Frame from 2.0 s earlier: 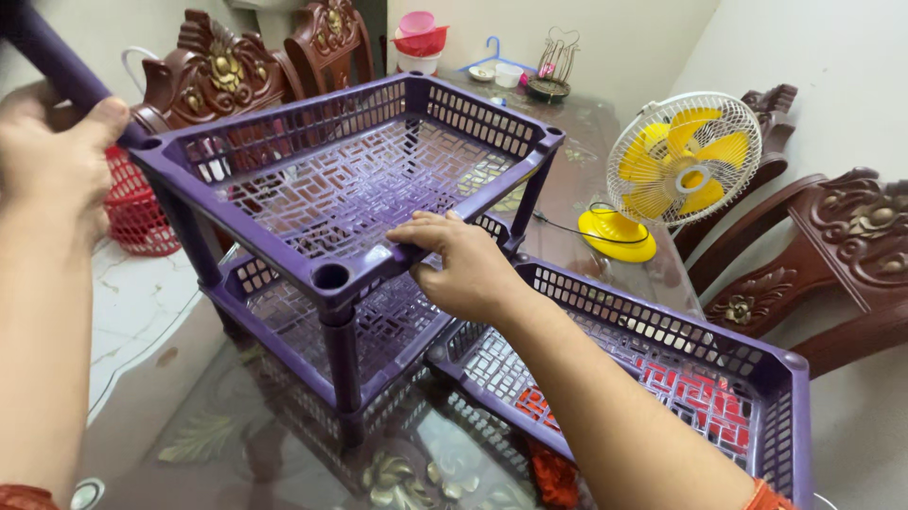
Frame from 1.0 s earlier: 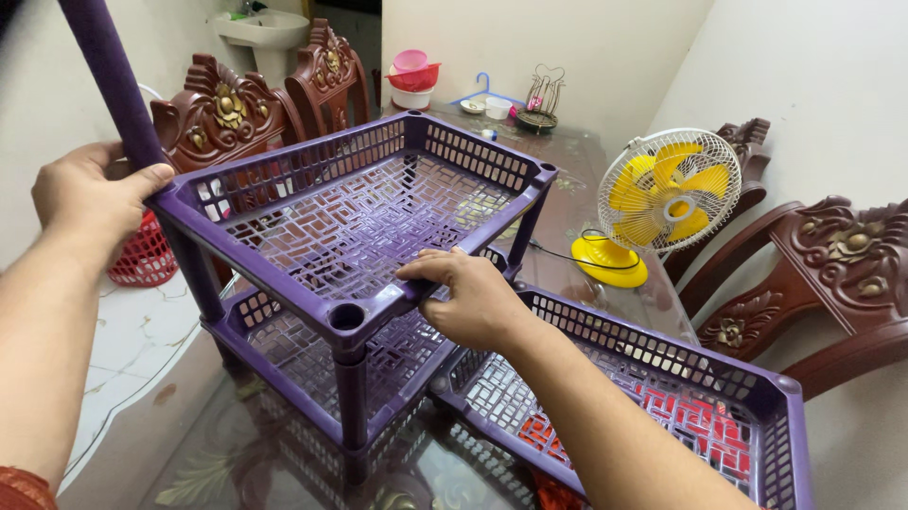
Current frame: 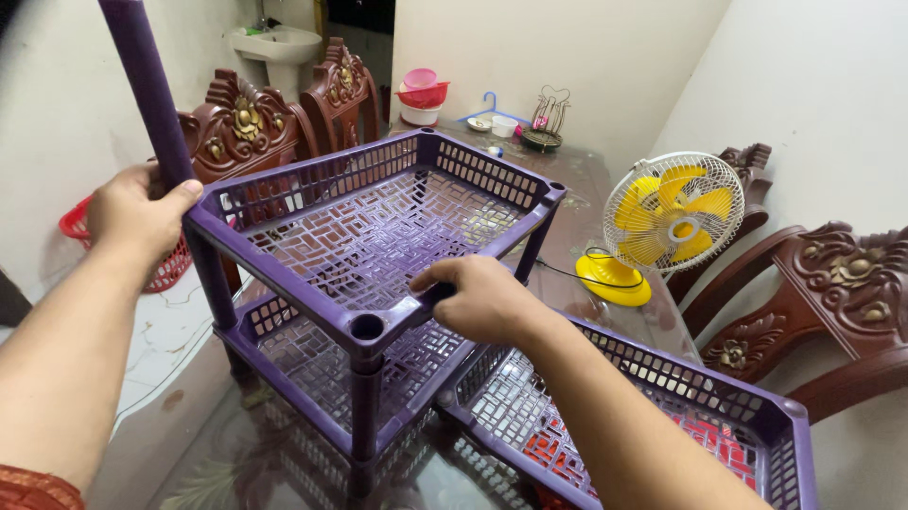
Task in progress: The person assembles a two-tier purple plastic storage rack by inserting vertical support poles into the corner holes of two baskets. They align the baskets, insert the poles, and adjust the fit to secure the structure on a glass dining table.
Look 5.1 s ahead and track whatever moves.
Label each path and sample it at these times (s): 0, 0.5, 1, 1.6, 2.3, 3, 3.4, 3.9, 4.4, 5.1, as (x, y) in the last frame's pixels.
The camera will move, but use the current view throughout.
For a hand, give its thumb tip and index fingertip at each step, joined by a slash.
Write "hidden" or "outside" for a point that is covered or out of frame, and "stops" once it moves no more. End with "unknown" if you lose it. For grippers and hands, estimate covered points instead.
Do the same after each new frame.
two-tier purple plastic rack: (372, 280) (373, 276) (366, 267) (368, 268) (378, 277) (369, 274) (367, 272) (368, 265) stops
left hand: (195, 186)/(177, 177) (196, 147)/(163, 130) (218, 117)/(202, 119) (207, 157)/(157, 155) (201, 155)/(170, 156) (205, 132)/(166, 128) (186, 138)/(186, 122) (184, 137)/(172, 125) (190, 124)/(155, 111) (180, 132)/(171, 119)
right hand: (451, 314)/(422, 290) (356, 294)/(367, 305) (355, 295)/(369, 308) (358, 290)/(368, 301) (353, 300)/(367, 312) (355, 300)/(369, 309) (357, 299)/(368, 308) stops

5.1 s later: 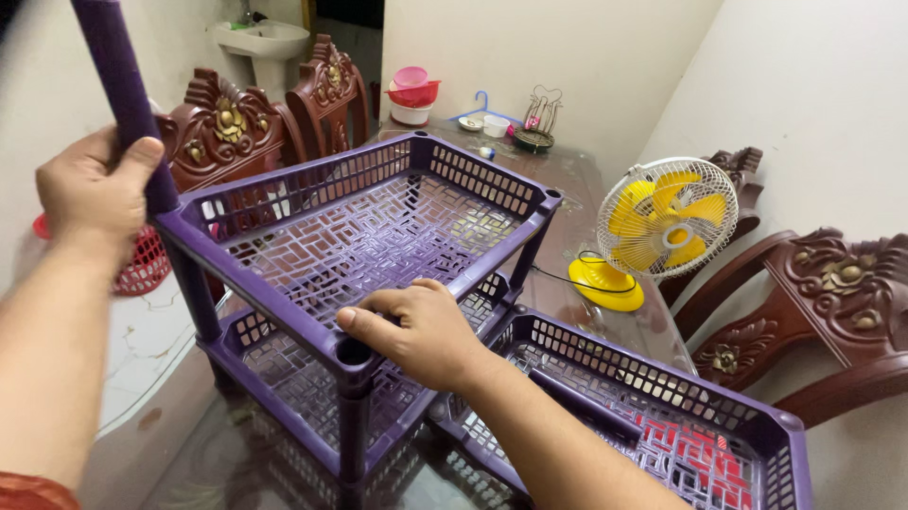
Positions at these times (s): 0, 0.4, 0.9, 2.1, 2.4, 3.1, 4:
two-tier purple plastic rack: (362, 278) (360, 285) (361, 285) (379, 271) (387, 268) (391, 261) (379, 263)
purple support pole: (128, 99) (141, 106) (151, 116) hidden hidden hidden (219, 187)
purple plastic basket: (624, 422) (624, 422) (624, 422) (629, 449) (624, 449) (671, 470) (663, 457)
purple support pole: (585, 405) (585, 405) (585, 405) (585, 405) (585, 405) (585, 405) (608, 409)
left hand: (161, 142)/(151, 128) (187, 166)/(165, 156) (202, 184)/(156, 166) (432, 308)/(440, 270) (436, 300)/(443, 267) (445, 321)/(448, 266) (436, 291)/(446, 263)
right hand: (346, 318)/(355, 324) (349, 321)/(359, 328) (356, 312)/(363, 321) outside/(528, 461) outside/(558, 497) outside/(584, 508) (622, 442)/(629, 413)

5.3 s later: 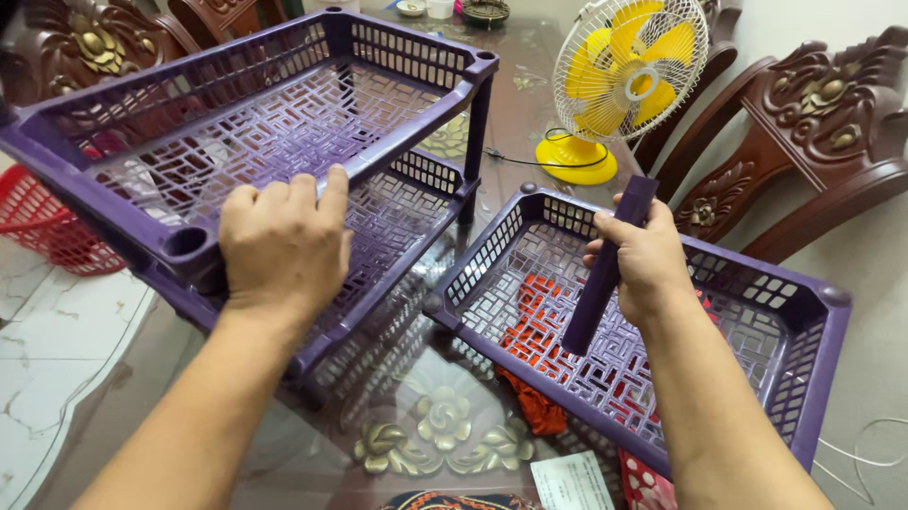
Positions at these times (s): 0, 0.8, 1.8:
two-tier purple plastic rack: (263, 173) (253, 182) (207, 207)
purple support pole: (607, 266) (599, 253) (545, 163)
left hand: (344, 226)/(334, 174) (186, 167)/(145, 188) (378, 181)/(348, 174)
right hand: (599, 215)/(619, 198) (591, 197)/(598, 189) (581, 109)/(560, 126)

